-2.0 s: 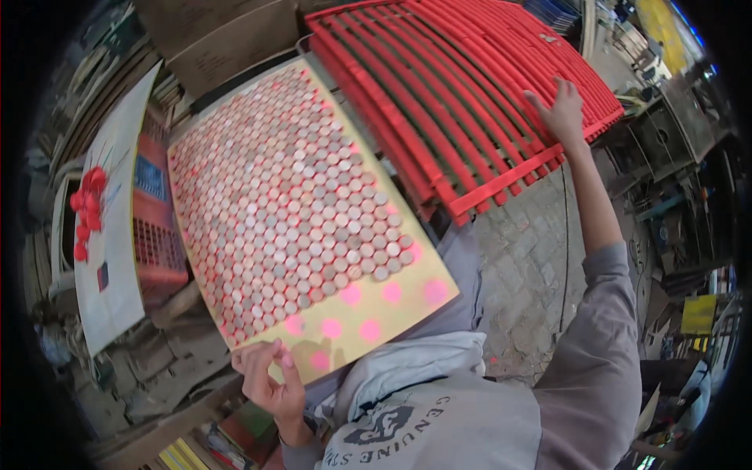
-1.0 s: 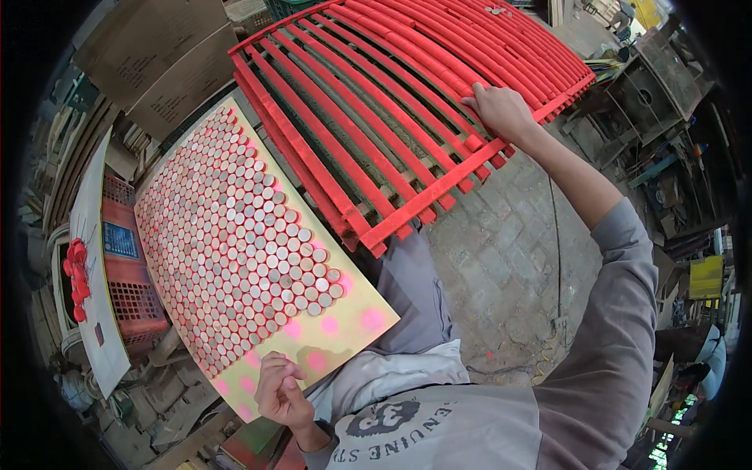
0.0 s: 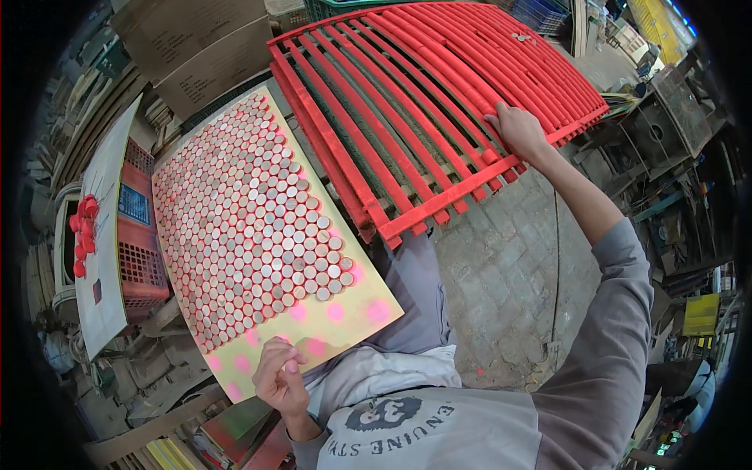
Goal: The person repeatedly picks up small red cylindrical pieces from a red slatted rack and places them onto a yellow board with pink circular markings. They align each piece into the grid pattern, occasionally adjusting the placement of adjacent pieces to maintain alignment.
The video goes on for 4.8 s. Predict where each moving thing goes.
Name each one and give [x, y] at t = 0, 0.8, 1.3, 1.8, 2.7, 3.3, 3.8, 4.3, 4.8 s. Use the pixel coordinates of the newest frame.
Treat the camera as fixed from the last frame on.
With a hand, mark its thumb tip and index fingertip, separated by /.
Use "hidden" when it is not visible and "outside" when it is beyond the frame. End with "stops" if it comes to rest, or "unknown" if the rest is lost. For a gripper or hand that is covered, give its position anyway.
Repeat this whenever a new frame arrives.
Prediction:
stack of red-edged discs: [484, 148] [484, 148] [490, 125] [496, 101] [325, 228] [248, 355] [238, 362] [239, 358] [244, 358]
stack of red-edged discs: hidden hidden hidden [524, 124] [440, 233] [284, 274] [232, 198] [234, 193] [220, 208]
left hand: [291, 359]/[293, 350] [277, 374]/[271, 357] [279, 390]/[248, 356] [287, 386]/[246, 343] [312, 375]/[280, 343] [261, 353]/[246, 335] [244, 365]/[234, 349] [246, 362]/[235, 347] [255, 358]/[243, 340]
right hand: [483, 116]/[503, 117] [486, 116]/[507, 115] [492, 110]/[510, 116] [500, 101]/[515, 108] [392, 217]/[401, 202] [245, 279]/[254, 272] [218, 193]/[229, 180] [216, 193]/[227, 176] [220, 269]/[204, 245]

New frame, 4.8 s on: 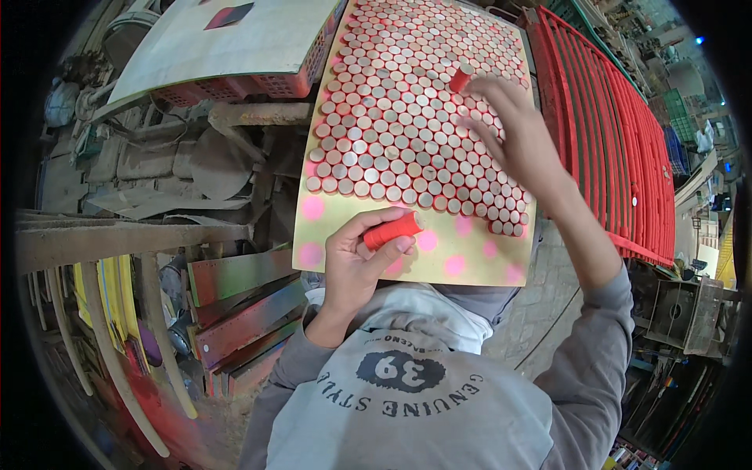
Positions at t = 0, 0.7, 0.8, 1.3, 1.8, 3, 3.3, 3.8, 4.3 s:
stack of red-edged discs: [392, 230] [409, 286] [420, 285] [455, 268] [457, 248] [449, 252] [445, 256] [445, 265] [459, 239]
left hand: [405, 238]/[397, 210] [422, 299]/[430, 270] [431, 298]/[440, 271] [470, 278]/[480, 255] [475, 256]/[479, 237] [455, 251]/[461, 244] [446, 250]/[453, 244] [445, 261]/[449, 266] [441, 249]/[444, 218]
right hand: [459, 132]/[464, 99] [437, 303]/[443, 271] [446, 301]/[453, 270] [482, 280]/[491, 257] [485, 259]/[490, 236] [463, 258]/[460, 245] [463, 261]/[457, 247] [453, 276]/[451, 252] [458, 249]/[469, 247]

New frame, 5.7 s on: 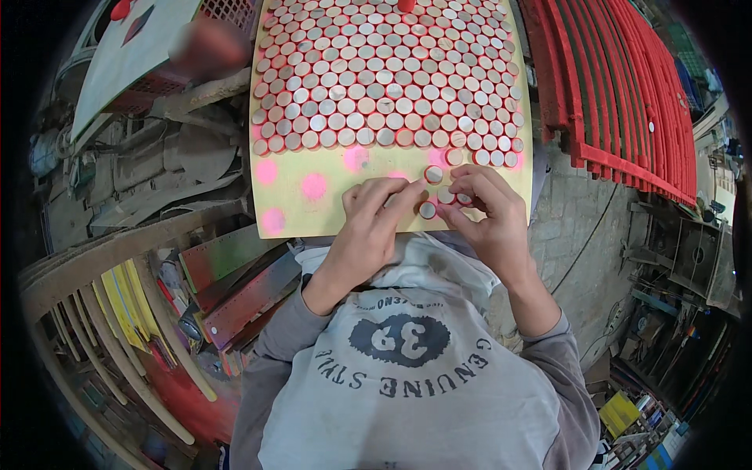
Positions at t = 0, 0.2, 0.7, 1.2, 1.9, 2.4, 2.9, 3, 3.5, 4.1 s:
small red-edged disc: [428, 210] [428, 210] [428, 210] [428, 210] [422, 188] [416, 164] stops
small red-edged disc: [447, 196] [455, 195] [455, 198] [455, 198] [439, 180] [447, 175] [447, 175] [447, 175] [438, 169] [435, 164]
small red-edged disc: [464, 199] [471, 200] [488, 200] [478, 198] [456, 189] [475, 179] [476, 169] [475, 166] [474, 157] [474, 157]
small red-edged disc: hidden hidden [366, 214] [380, 192] [389, 194] [380, 190] [372, 169] [373, 169] [373, 169] [397, 157]
left hand: [393, 216]/[416, 182] [399, 215]/[410, 182] [371, 223]/[364, 193] [382, 209]/[363, 176] [425, 206]/[400, 174] [403, 196]/[375, 166] [394, 193]/[351, 143] [402, 194]/[347, 136] [412, 183]/[345, 114] [426, 179]/[379, 111]
right hand: [444, 208]/[455, 186] [453, 210]/[462, 189] [472, 214]/[480, 192] [465, 214]/[481, 188] [435, 198]/[449, 179] [454, 191]/[473, 182] [467, 188]/[478, 183] [467, 187]/[477, 182] [445, 193]/[451, 185] [464, 192]/[472, 181]

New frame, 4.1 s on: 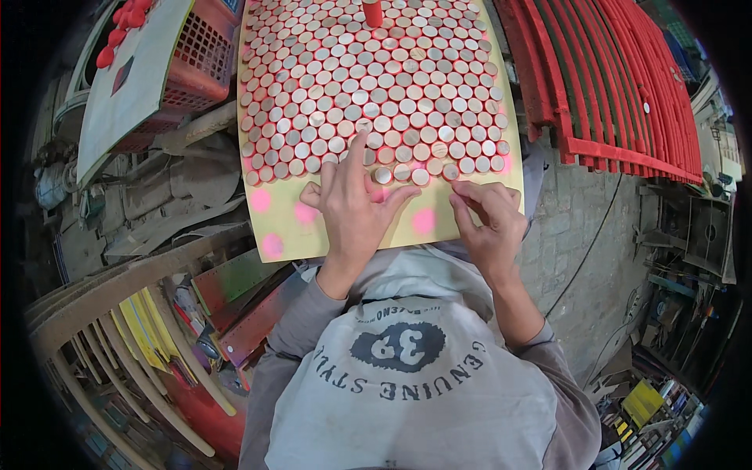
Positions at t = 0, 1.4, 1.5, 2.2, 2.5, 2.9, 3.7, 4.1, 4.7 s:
left hand: [414, 192]/[359, 132] [406, 185]/[362, 131] [398, 190]/[352, 138] [372, 195]/[328, 153] [368, 192]/[325, 152] [372, 192]/[332, 151] [373, 195]/[333, 154] [388, 189]/[376, 178] [412, 187]/[382, 154]
right hand: [455, 201]/[460, 189] [430, 209]/[429, 191] [426, 210]/[424, 191] [457, 210]/[462, 198] [404, 225]/[402, 203] [391, 216]/[390, 191] [418, 217]/[422, 194] [432, 201]/[434, 179] [448, 199]/[453, 177]

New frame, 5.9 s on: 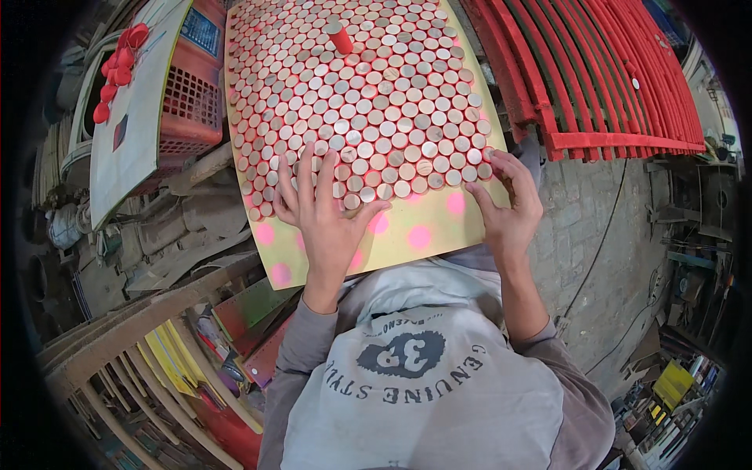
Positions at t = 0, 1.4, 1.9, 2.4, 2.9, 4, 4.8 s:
stack of red-edged discs: [340, 38] [340, 38] [340, 38] [340, 38] [340, 38] [427, 319] [410, 295]
left hand: [392, 205]/[334, 152] [414, 204]/[361, 147] [370, 215]/[309, 164] [308, 228]/[248, 199] [356, 251]/[305, 203] [416, 314]/[432, 301] [421, 297]/[422, 277]
right hand: [469, 185]/[492, 158] [469, 190]/[500, 156] [458, 189]/[491, 127] [458, 193]/[490, 128] [439, 119]/[425, 53] [438, 328]/[423, 306] [433, 301]/[423, 280]

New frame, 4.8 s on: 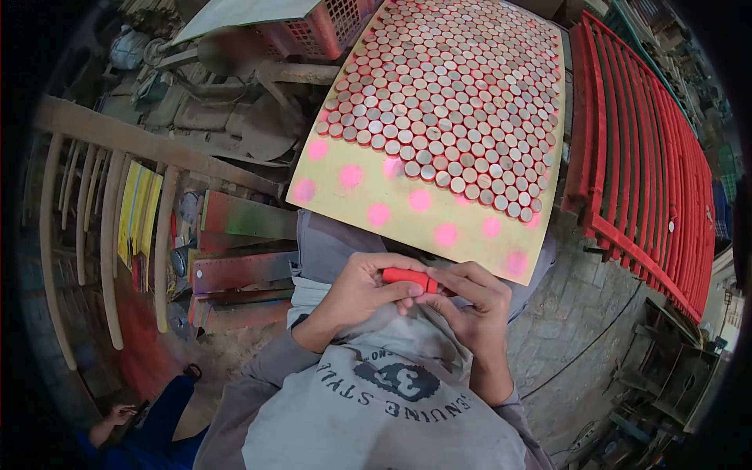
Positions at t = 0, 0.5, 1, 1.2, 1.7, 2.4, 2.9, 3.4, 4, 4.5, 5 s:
stack of red-edged discs: [409, 280] [413, 277] [397, 255] [394, 248] [399, 232] [395, 218] [425, 207] [414, 220] [453, 164] [439, 150] [443, 152]
small red-edged disc: hidden hidden hidden hidden hidden hidden [374, 202] [376, 190] [377, 178] [397, 171] [405, 169]
left hand: [416, 288]/[427, 273] [419, 285]/[427, 268] [402, 260]/[413, 250] [399, 255]/[411, 245] [400, 232]/[411, 213] [368, 190]/[398, 184] [368, 185]/[397, 166] [390, 227]/[404, 196] [387, 190]/[382, 168] [399, 185]/[388, 160] [398, 183]/[388, 148]
right hand: [425, 298]/[431, 271] [427, 290]/[431, 269] [409, 271]/[413, 246] [407, 268]/[407, 241] [412, 240]/[411, 211] [379, 226]/[373, 197] [396, 218]/[396, 190] [398, 229]/[391, 205] [433, 173]/[429, 155] [440, 151]/[433, 141] [436, 154]/[435, 145]

